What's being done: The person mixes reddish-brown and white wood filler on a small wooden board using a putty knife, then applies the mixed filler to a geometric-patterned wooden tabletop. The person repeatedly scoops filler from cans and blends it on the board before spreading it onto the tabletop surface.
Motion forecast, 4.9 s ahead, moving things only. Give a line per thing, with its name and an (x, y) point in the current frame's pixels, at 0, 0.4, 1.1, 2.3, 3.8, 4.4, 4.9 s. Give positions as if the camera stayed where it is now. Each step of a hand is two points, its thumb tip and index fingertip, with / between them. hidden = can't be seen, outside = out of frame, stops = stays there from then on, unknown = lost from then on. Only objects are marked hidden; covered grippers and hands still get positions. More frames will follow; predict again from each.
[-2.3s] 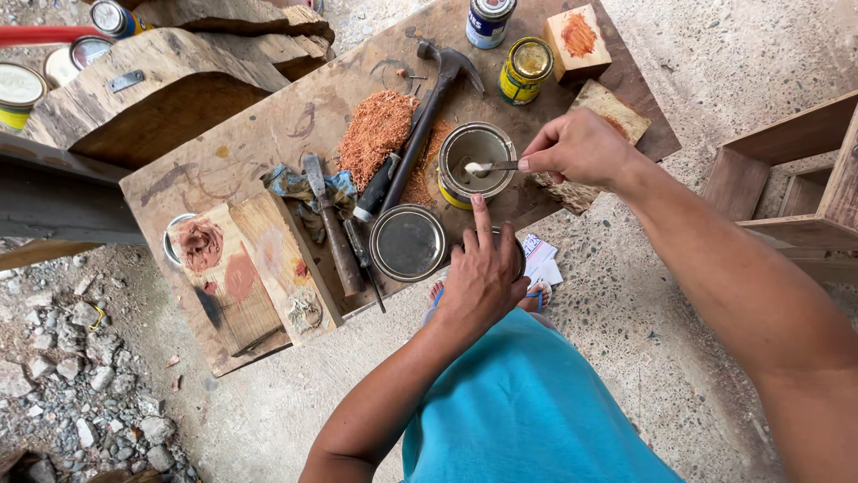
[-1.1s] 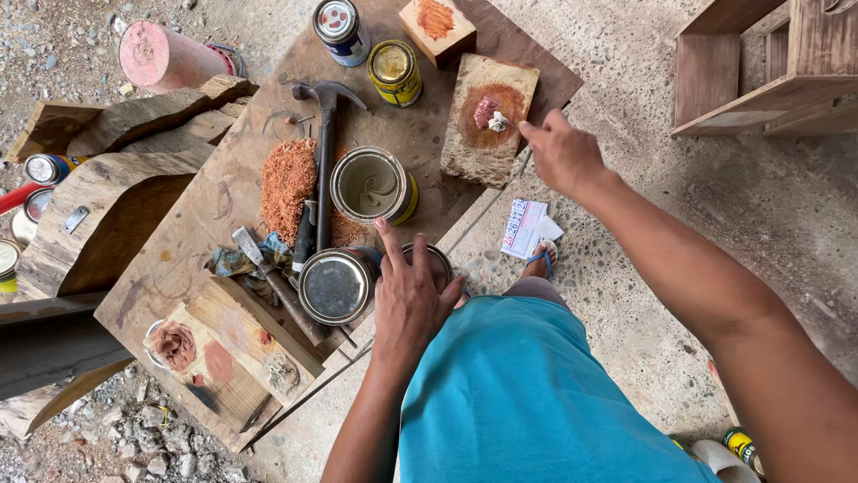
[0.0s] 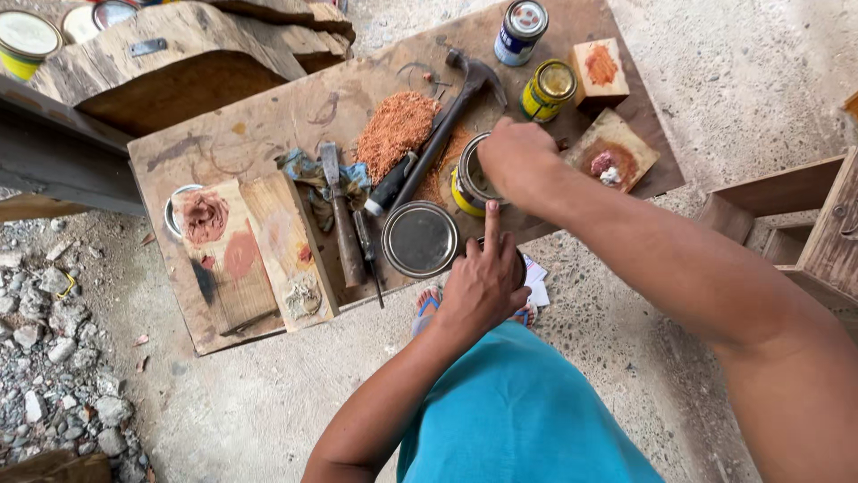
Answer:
narrow metal putty knife: (575, 185) (514, 173) (526, 185) (646, 184) hidden (524, 172) (568, 154)
round metal can lid: (501, 267) (498, 267) (520, 291) (454, 241) (499, 262) (504, 263) (492, 248)
left hand: (524, 294)/(507, 237) (525, 299)/(508, 240) (526, 330)/(543, 277) (464, 278)/(419, 200) (533, 289)/(509, 228) (532, 296)/(509, 230) (519, 284)/(487, 203)
right hand: (505, 160)/(507, 148) (520, 177)/(526, 174) (533, 200)/(527, 174) (641, 193)/(647, 177) (506, 172)/(504, 164) (536, 180)/(542, 176) (592, 161)/(595, 161)

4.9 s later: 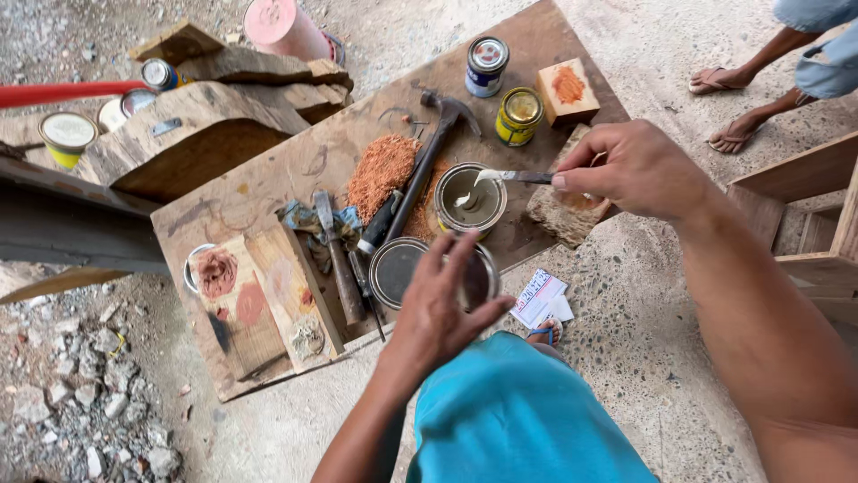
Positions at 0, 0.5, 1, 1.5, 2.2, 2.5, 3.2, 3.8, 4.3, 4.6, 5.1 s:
narrow metal putty knife: (539, 177) (647, 186) (590, 196) (605, 189) (626, 192) (605, 201) (612, 201) (599, 207) (598, 216) (593, 207) (607, 206)
round metal can lid: (471, 276) (485, 193) (482, 202) stops
left hand: (507, 307)/(468, 233) (494, 223)/(484, 158) (478, 231)/(460, 166) (477, 232)/(455, 168) (553, 263)/(524, 202) (557, 270)/(530, 206) stops
right hand: (561, 181)/(566, 180) (659, 199)/(657, 184) (601, 204)/(590, 191) (609, 198)/(589, 186) (628, 202)/(621, 197) (614, 198)/(610, 204) (625, 212)/(609, 213) (622, 207)/(609, 210) (610, 227)/(610, 223) (619, 215)/(604, 211) (612, 214)/(606, 210)

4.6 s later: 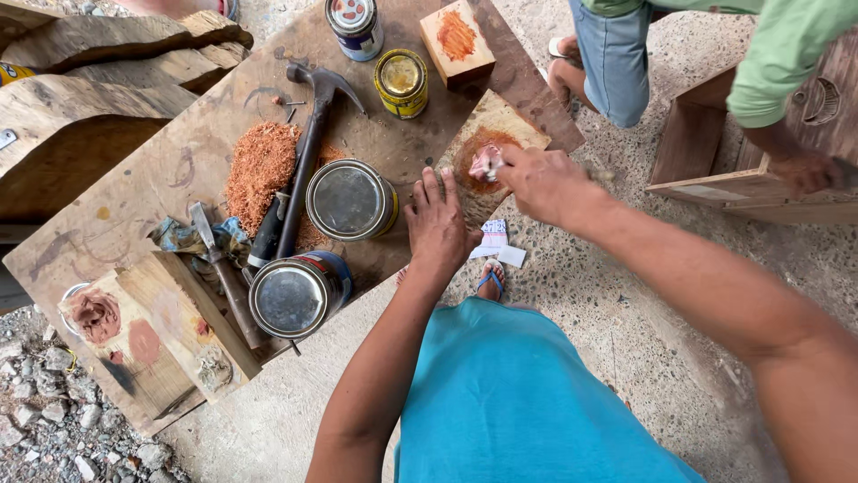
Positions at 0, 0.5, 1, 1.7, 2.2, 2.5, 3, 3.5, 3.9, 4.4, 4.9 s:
narrow metal putty knife: (501, 166) (516, 163) (526, 158) (526, 160) (501, 165) (542, 155) (519, 191) (507, 186) (510, 172) (527, 164) (540, 147)
right hand: (528, 172)/(514, 169) (521, 171)/(517, 167) (528, 172)/(522, 172) (521, 177)/(513, 171) (512, 163)/(506, 162) (531, 170)/(527, 163) (520, 200)/(520, 191) (499, 191)/(493, 180) (523, 166)/(524, 167) (531, 164)/(532, 161) (530, 167)/(540, 168)

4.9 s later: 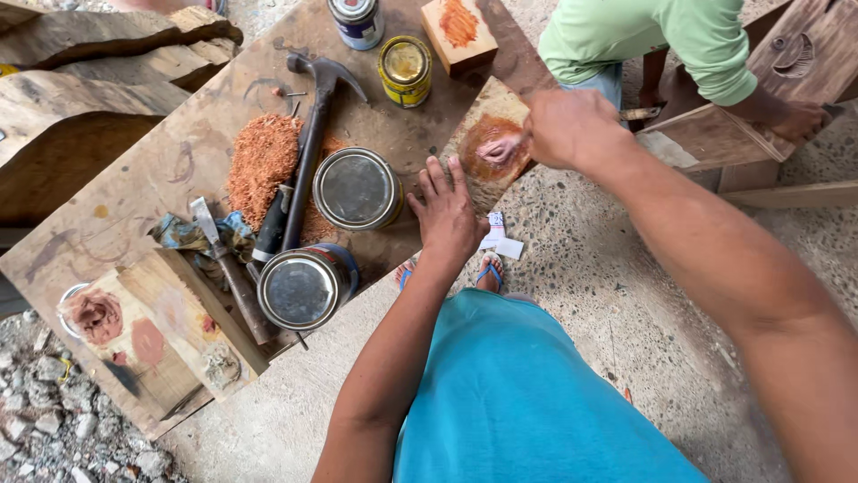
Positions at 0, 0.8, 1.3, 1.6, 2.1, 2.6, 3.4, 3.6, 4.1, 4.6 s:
narrow metal putty knife: (539, 134) (518, 151) (521, 151) (537, 142) (569, 125) (560, 133) (518, 139) (509, 134) (498, 127) (503, 172)
small wooden mixing board with reddish stain: (489, 148) (481, 148) (483, 150) (488, 145) (487, 148) (482, 150) (471, 149) (466, 147) (466, 147) (477, 150)
left hand: (484, 224)/(448, 159) (479, 224)/(446, 158) (477, 220)/(444, 155) (483, 217)/(451, 150) (482, 227)/(447, 159) (478, 228)/(442, 160) (467, 229)/(433, 160) (464, 229)/(429, 160) (464, 228)/(429, 159) (470, 231)/(436, 164)
right hand: (530, 154)/(540, 155) (528, 149)/(529, 135) (518, 167)/(512, 160) (532, 155)/(524, 138) (528, 151)/(525, 141) (518, 155)/(525, 147) (514, 142)/(504, 140) (507, 139)/(495, 135) (507, 131)/(498, 129) (513, 184)/(509, 177)

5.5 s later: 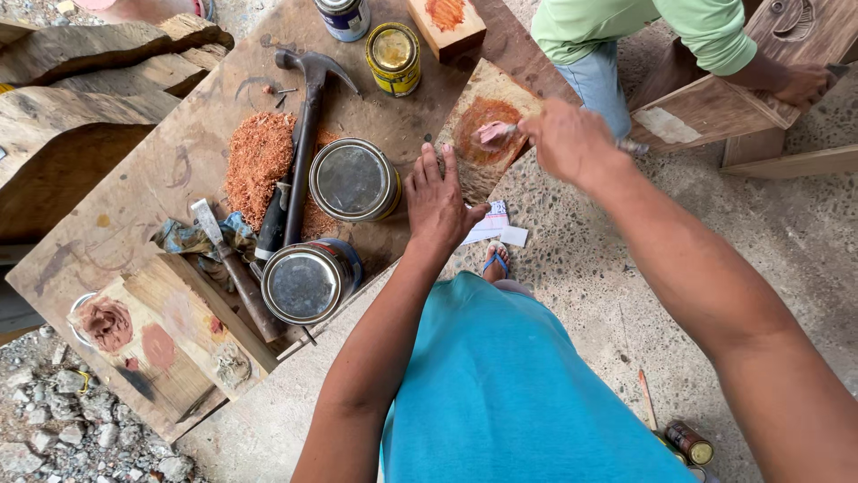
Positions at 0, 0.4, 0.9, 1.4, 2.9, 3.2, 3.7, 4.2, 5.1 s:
narrow metal putty knife: (530, 131) (512, 141) (535, 122) (552, 115) (520, 138) (513, 130) (515, 128) (513, 132) (506, 146)
small wooden mixing board with reddish stain: (487, 131) (485, 132) (484, 131) (484, 131) (482, 133) (480, 134) (473, 133) (466, 131) (467, 128)
left hand: (486, 208)/(444, 145) (485, 208)/(442, 144) (482, 212)/(443, 147) (482, 208)/(442, 144) (478, 212)/(439, 147) (477, 215)/(437, 150) (479, 213)/(432, 148) (470, 207)/(421, 148) (468, 203)/(425, 151)
right hand: (528, 147)/(514, 137) (516, 140)/(521, 133) (523, 133)/(516, 134) (516, 138)/(522, 134) (515, 146)/(506, 146) (522, 138)/(508, 138) (521, 133)/(503, 126) (525, 155)/(519, 139) (517, 165)/(508, 144)

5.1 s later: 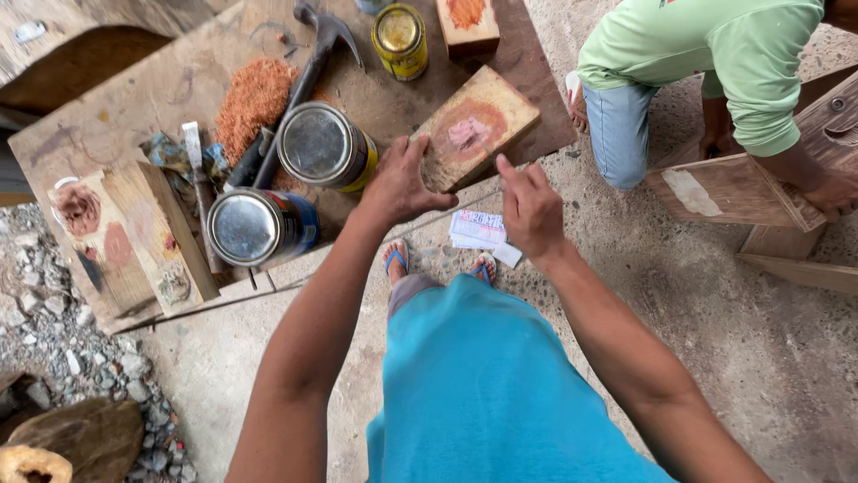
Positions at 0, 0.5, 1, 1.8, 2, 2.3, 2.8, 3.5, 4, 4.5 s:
narrow metal putty knife: (500, 158) (497, 166) (529, 186) (510, 166) (502, 156) (511, 155) (552, 145) (543, 149) (534, 156) (515, 154)
small wooden mixing board with reddish stain: (472, 130) (473, 132) (474, 139) (477, 139) (479, 142) (484, 144) (494, 146) stops
left hand: (451, 203)/(426, 140) (448, 205)/(427, 137) (453, 215)/(427, 141) (458, 216)/(431, 142) (461, 217)/(434, 142) (465, 216)/(440, 143) (478, 219)/(452, 146) stops
right hand: (506, 180)/(502, 157) (514, 196)/(501, 174) (543, 196)/(540, 188) (516, 177)/(513, 159) (508, 169)/(507, 165) (523, 162)/(528, 165) (531, 158)/(514, 162) (527, 161)/(527, 165) stops

